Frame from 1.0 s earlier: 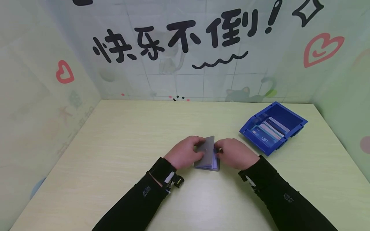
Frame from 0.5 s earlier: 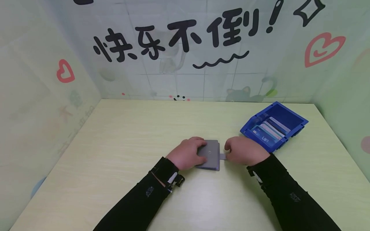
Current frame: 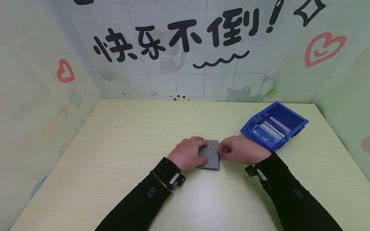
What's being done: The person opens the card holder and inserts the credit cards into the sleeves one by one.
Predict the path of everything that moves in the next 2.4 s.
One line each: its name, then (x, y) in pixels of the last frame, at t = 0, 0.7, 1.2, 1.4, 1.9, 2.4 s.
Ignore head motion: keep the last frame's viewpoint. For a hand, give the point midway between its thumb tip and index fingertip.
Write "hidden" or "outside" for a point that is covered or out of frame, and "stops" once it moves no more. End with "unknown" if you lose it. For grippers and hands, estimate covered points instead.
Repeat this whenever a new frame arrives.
right hand: (217, 154) (207, 152) stops

